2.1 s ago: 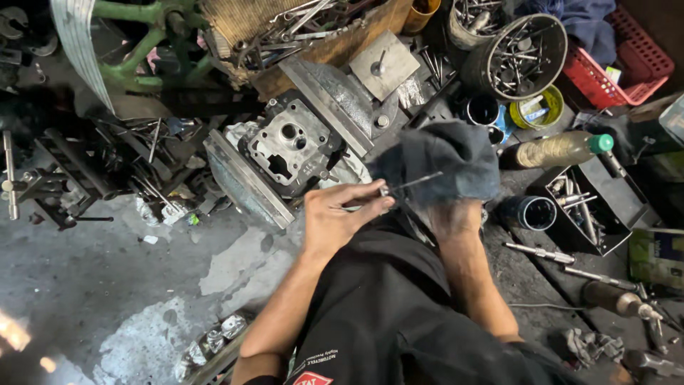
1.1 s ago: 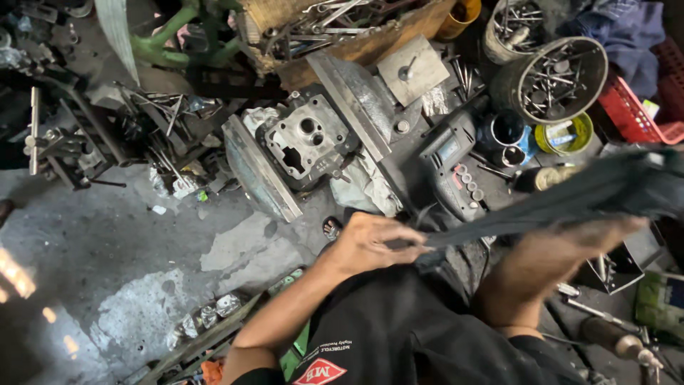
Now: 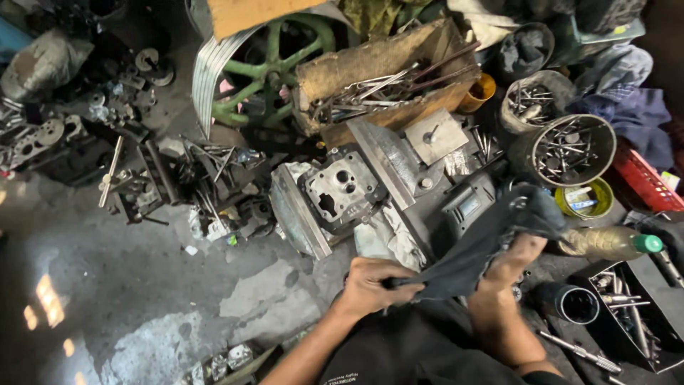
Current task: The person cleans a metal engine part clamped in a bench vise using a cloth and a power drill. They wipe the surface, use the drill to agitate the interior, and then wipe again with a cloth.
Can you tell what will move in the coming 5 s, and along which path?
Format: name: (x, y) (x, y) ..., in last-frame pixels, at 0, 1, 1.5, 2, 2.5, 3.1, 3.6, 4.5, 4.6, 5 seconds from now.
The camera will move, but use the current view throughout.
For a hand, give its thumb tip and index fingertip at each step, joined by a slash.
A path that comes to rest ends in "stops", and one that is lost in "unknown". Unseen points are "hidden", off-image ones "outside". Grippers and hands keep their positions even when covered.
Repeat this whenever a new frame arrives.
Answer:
dark blue-grey cloth: (486, 244) (457, 228) (438, 189) (448, 208) (450, 211) (442, 200) (439, 204) (432, 190) stops
engine valve: hidden (439, 242) (424, 247) (435, 239) (436, 230) (450, 226) (439, 218) (441, 222) (441, 221) (445, 213)
left hand: (415, 290)/(410, 278) (446, 263)/(437, 264) (436, 268)/(414, 269) (438, 252)/(434, 256) (438, 270)/(442, 260) (456, 254)/(450, 251) (449, 227)/(445, 234) (457, 234)/(451, 239) (456, 232)/(452, 238) (456, 250)/(466, 241)
right hand: (528, 219)/(526, 199) (434, 256)/(467, 234) (462, 224)/(443, 212) (450, 265)/(443, 230) (459, 261)/(442, 236) (481, 223)/(451, 210) (445, 224)/(436, 220) (453, 221)/(436, 218) (457, 218)/(439, 226) (438, 225)/(445, 215)

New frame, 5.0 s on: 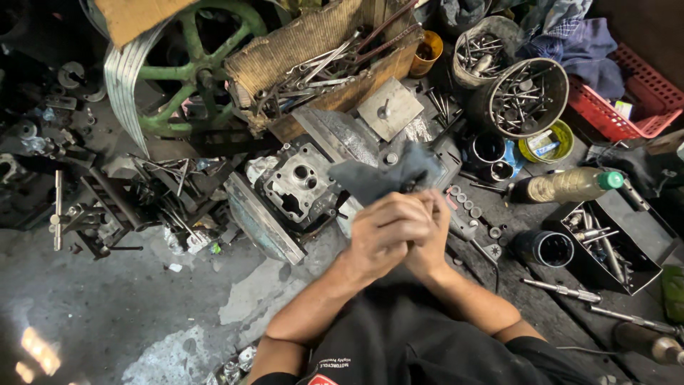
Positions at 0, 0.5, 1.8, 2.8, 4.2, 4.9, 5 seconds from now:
dark blue-grey cloth: (390, 174) (440, 218) (360, 249) (269, 189) (309, 198) (287, 284) (298, 290)
engine valve: (411, 188) hidden (400, 98) stops
left hand: (421, 237)/(428, 228) (426, 134)/(418, 115) (358, 268)/(363, 258) (215, 191)/(220, 189) (204, 204)/(208, 202) (253, 251)/(253, 239) (271, 306)/(270, 288)
right hand: (402, 208)/(409, 195) (465, 203)/(446, 190) (356, 249)/(358, 205) (282, 200)/(269, 195) (287, 207)/(281, 192) (294, 292)/(302, 286) (311, 290)/(316, 288)

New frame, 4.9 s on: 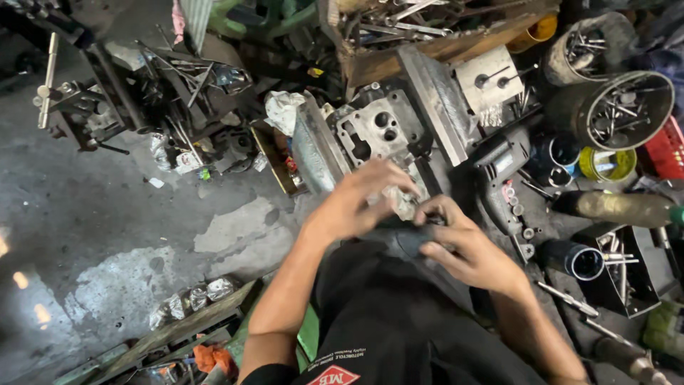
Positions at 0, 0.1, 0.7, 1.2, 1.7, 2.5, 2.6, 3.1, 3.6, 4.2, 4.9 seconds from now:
dark blue-grey cloth: (419, 237) (433, 247) (426, 244) (461, 237) (391, 127) (386, 124) (387, 121) (395, 129) (411, 163) (406, 189) (431, 177)
left hand: (396, 197)/(405, 184) (408, 256)/(415, 238) (402, 232)/(399, 227) (371, 158)/(372, 146) (351, 140)/(351, 136) (348, 136)/(348, 132) (346, 134)/(346, 131) (351, 140)/(349, 137) (348, 146)/(346, 143) (339, 131)/(339, 130) (341, 139)/(341, 140)
right hand: (429, 248)/(433, 244) (439, 250)/(441, 249) (450, 262)/(454, 241) (450, 243)/(439, 203) (394, 150)/(384, 129) (400, 148)/(385, 124) (403, 144)/(382, 124) (397, 156)/(392, 141) (386, 146)/(399, 144) (415, 172)/(404, 151) (406, 161)/(393, 156)

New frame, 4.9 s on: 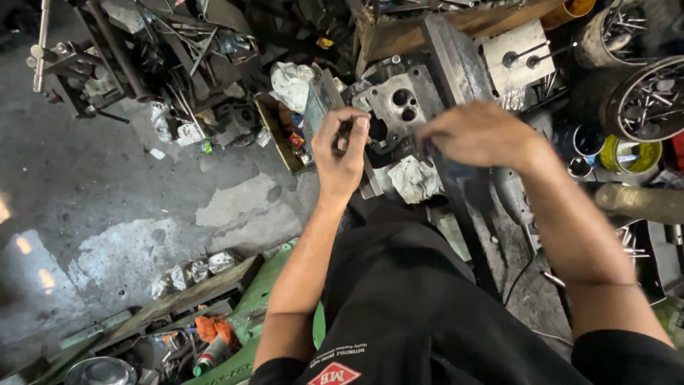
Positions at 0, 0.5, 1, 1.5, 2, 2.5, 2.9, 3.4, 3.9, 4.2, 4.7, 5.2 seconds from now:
dark blue-grey cloth: (454, 163) (421, 116) (417, 119) (397, 152) (418, 152) (432, 192) (422, 135) (435, 112) (424, 121) (420, 99) (411, 129) (630, 169)
left hand: (363, 118)/(363, 119) (364, 125)/(364, 124) (360, 124)/(360, 122) (374, 115)/(374, 113) (392, 103)/(395, 110) (385, 107)/(391, 116) (374, 106)/(381, 114) (360, 109)/(366, 116) (356, 107)/(362, 113) (355, 102)/(363, 108) (357, 89)/(366, 97) (294, 146)/(292, 129)
right hand: (429, 144)/(415, 138) (425, 147)/(414, 121) (441, 129)/(424, 121) (416, 115)/(411, 117) (454, 146)/(452, 120) (466, 158)/(441, 142) (443, 136)/(418, 103) (429, 130)/(425, 107) (421, 125)/(395, 102) (429, 110)/(414, 95) (400, 116)/(391, 98) (631, 155)/(636, 134)

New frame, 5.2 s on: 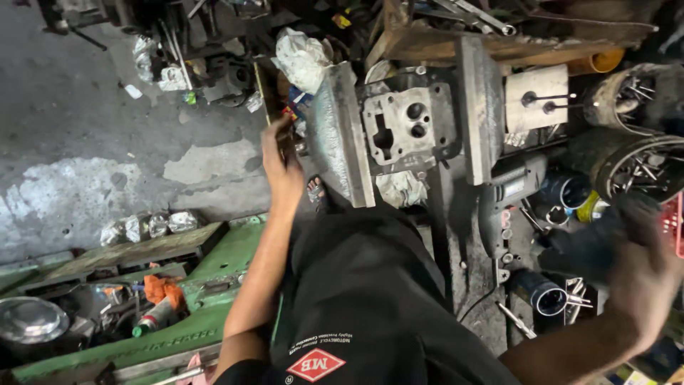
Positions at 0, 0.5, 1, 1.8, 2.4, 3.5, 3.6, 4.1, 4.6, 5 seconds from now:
dark blue-grey cloth: (593, 241) (525, 248) stops
metal cylinder head: (406, 123) (407, 137) (405, 139) (410, 196) (403, 252) (379, 139) (378, 139) (380, 136) (384, 123) (396, 120)
vise handle bar: (284, 130) hidden hidden (321, 217) (333, 229) (308, 210) (309, 209) hidden hidden hidden
left hand: (286, 146)/(289, 128) (339, 159)/(346, 160) (326, 254)/(278, 190) (328, 239)/(320, 218) (350, 272)/(365, 263) (321, 219)/(333, 223) (325, 219)/(337, 222) (333, 102)/(345, 99) (354, 264)/(363, 262) (338, 198)/(351, 185)
right hand: (600, 240)/(610, 223) (426, 195)/(427, 169) (420, 191)/(419, 171) (424, 248)/(428, 222) (431, 297)/(444, 267) (404, 200)/(422, 182) (404, 201)/(422, 187) (408, 197)/(422, 184) (407, 171)/(419, 169) (407, 162)/(422, 154)

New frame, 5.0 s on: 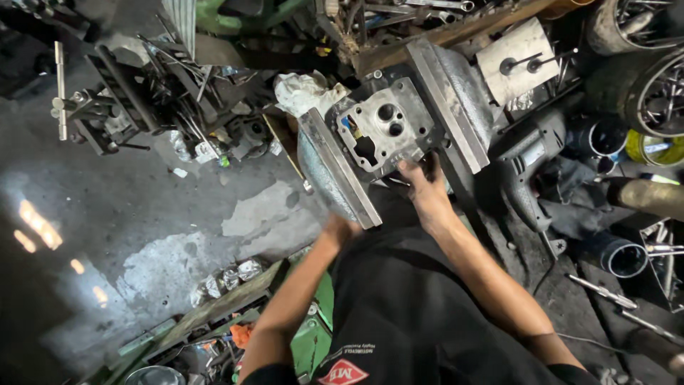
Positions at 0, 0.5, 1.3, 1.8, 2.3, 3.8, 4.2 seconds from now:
metal cylinder head: (385, 127) (389, 131) (388, 135) (389, 137) (386, 143) (389, 151) (397, 146)
left hand: (362, 212)/(370, 196) (351, 188)/(361, 183) (340, 202)/(348, 193) (322, 245)/(293, 214) (286, 130)/(283, 120) (374, 222)/(370, 205) (375, 211)/(381, 211)
right hand: (403, 164)/(421, 149) (410, 169)/(434, 156) (409, 170)/(421, 153) (407, 174)/(435, 157) (406, 178)/(424, 160) (411, 186)/(427, 164) (421, 214)/(429, 180)

